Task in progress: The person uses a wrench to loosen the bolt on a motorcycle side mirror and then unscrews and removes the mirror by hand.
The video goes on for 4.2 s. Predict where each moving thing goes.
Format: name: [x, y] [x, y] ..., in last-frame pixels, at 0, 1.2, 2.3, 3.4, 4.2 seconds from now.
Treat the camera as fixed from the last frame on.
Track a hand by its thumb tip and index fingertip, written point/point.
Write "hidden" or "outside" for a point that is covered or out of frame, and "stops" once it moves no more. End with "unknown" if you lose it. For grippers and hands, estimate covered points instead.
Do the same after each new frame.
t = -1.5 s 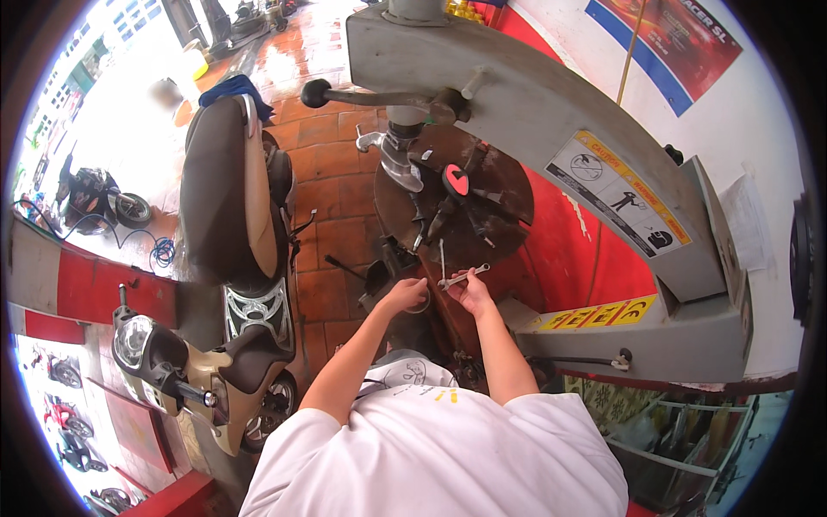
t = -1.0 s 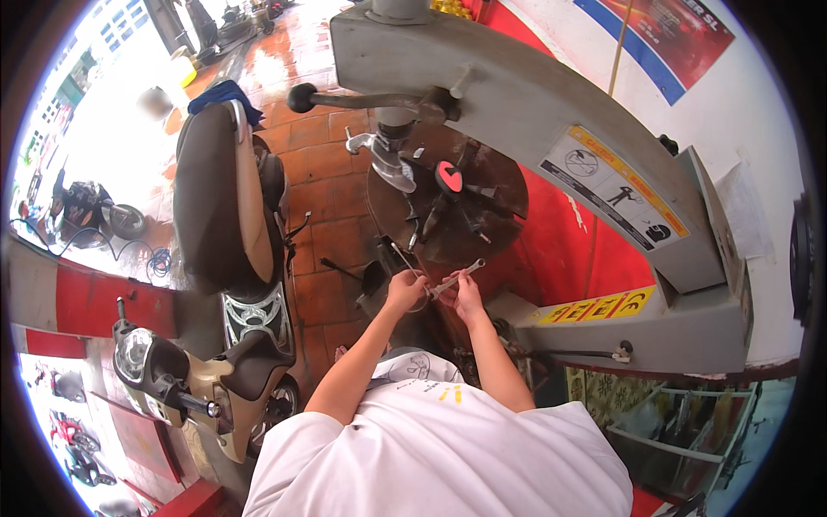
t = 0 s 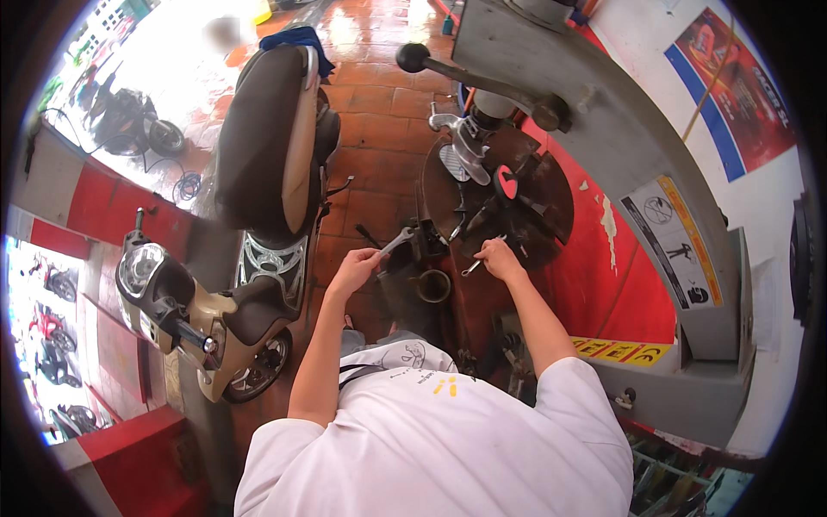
silver combination wrench: [393, 244] hidden [478, 252] [484, 255] [484, 255]
left hand: [380, 253]/[387, 257] [434, 278]/[425, 286] [398, 277]/[400, 282] [372, 288]/[378, 294] [272, 380]/[277, 383]
right hand: [486, 259]/[477, 257] [436, 285]/[437, 279] [473, 253]/[473, 262] [444, 339]/[441, 340] [388, 321]/[386, 323]

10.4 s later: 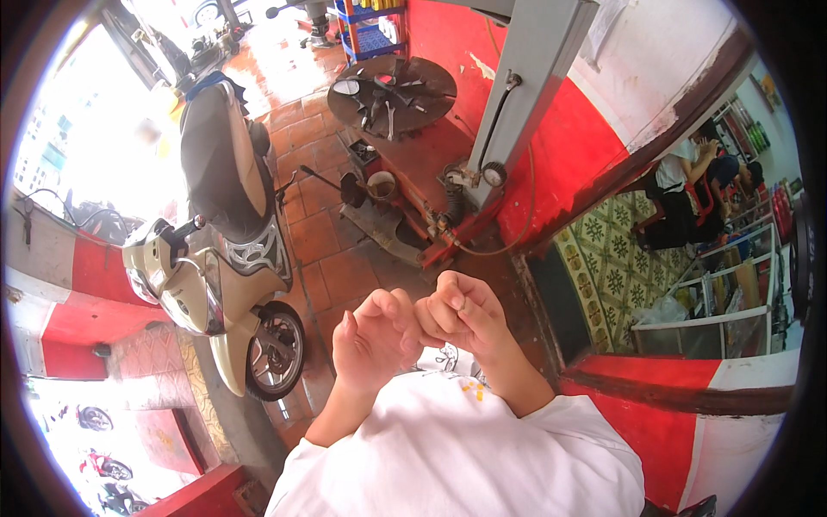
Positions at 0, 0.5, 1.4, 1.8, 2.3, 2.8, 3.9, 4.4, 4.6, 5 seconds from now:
left hand: [337, 313]/[392, 317] [334, 288]/[369, 322] [376, 318]/[392, 325] [376, 320]/[391, 327] [370, 324]/[385, 332] [384, 325]/[395, 317] [372, 285]/[382, 291] [355, 267]/[365, 292] [350, 264]/[366, 271] [339, 265]/[344, 261]
right hand: [463, 297]/[457, 311] [464, 297]/[455, 308] [463, 307]/[453, 317] [458, 307]/[448, 317] [455, 302]/[439, 312] [437, 306]/[433, 312] [423, 285]/[424, 278] [508, 232]/[456, 225] [518, 232]/[461, 214] [522, 229]/[457, 203]

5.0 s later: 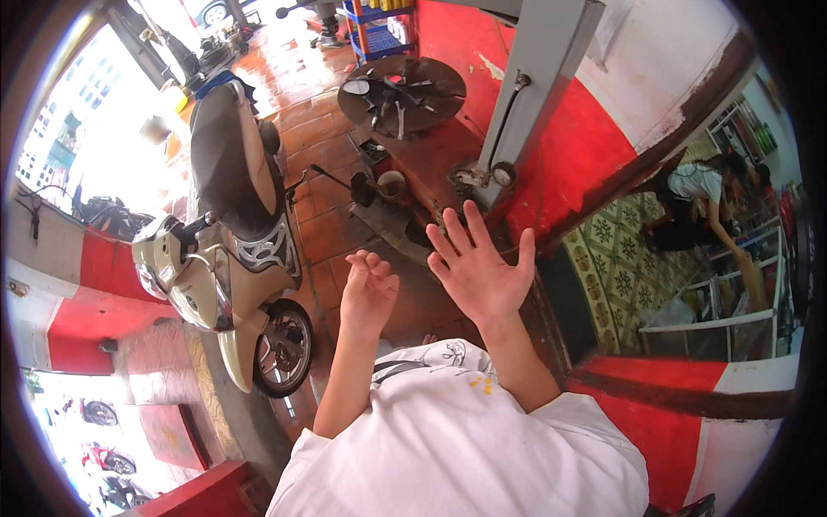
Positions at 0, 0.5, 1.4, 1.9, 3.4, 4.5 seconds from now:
left hand: [350, 261]/[356, 256] [306, 257]/[368, 206] [389, 216]/[350, 170] [335, 191]/[340, 172] [277, 207]/[283, 216] [254, 193]/[262, 200]
right hand: [532, 227]/[468, 201] [515, 237]/[439, 200] [484, 198]/[412, 183] [496, 206]/[413, 201] [356, 179]/[350, 198] [303, 143]/[295, 156]

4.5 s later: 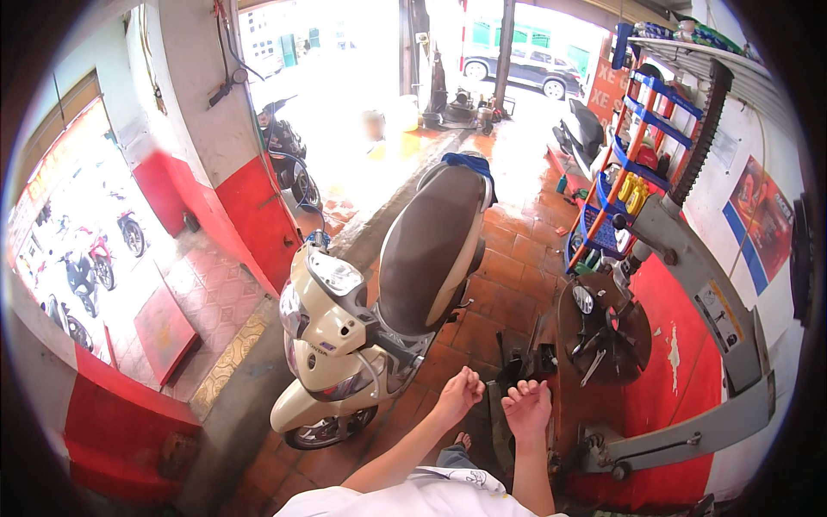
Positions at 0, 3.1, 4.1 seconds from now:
left hand: [466, 369]/[469, 384] [495, 400]/[508, 385] [547, 381]/[542, 377]
right hand: [547, 381]/[535, 391] [594, 363]/[578, 370] [586, 378]/[594, 377]

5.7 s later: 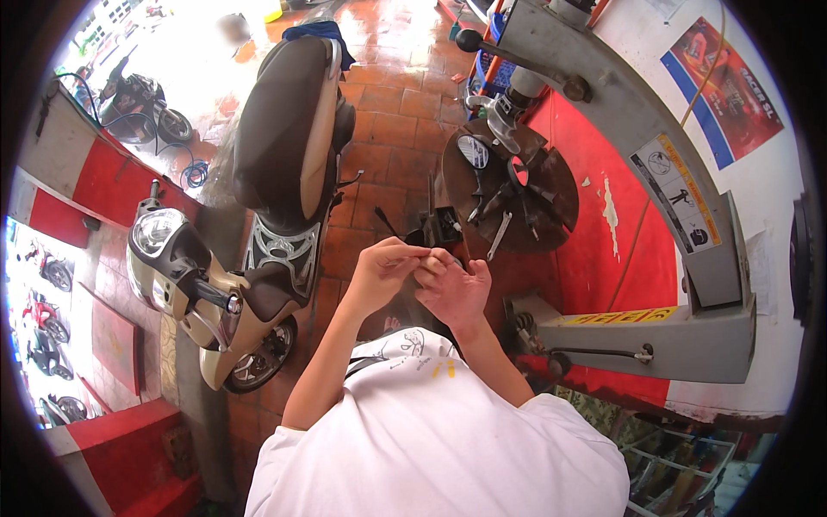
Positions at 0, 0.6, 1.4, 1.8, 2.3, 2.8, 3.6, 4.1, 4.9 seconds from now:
left hand: [416, 265]/[426, 252] [361, 243]/[362, 229] [302, 244]/[346, 260] [298, 248]/[330, 278] [307, 253]/[338, 281] [446, 300]/[445, 285] [460, 315]/[461, 300] [447, 307]/[453, 291] [448, 297]/[450, 284]

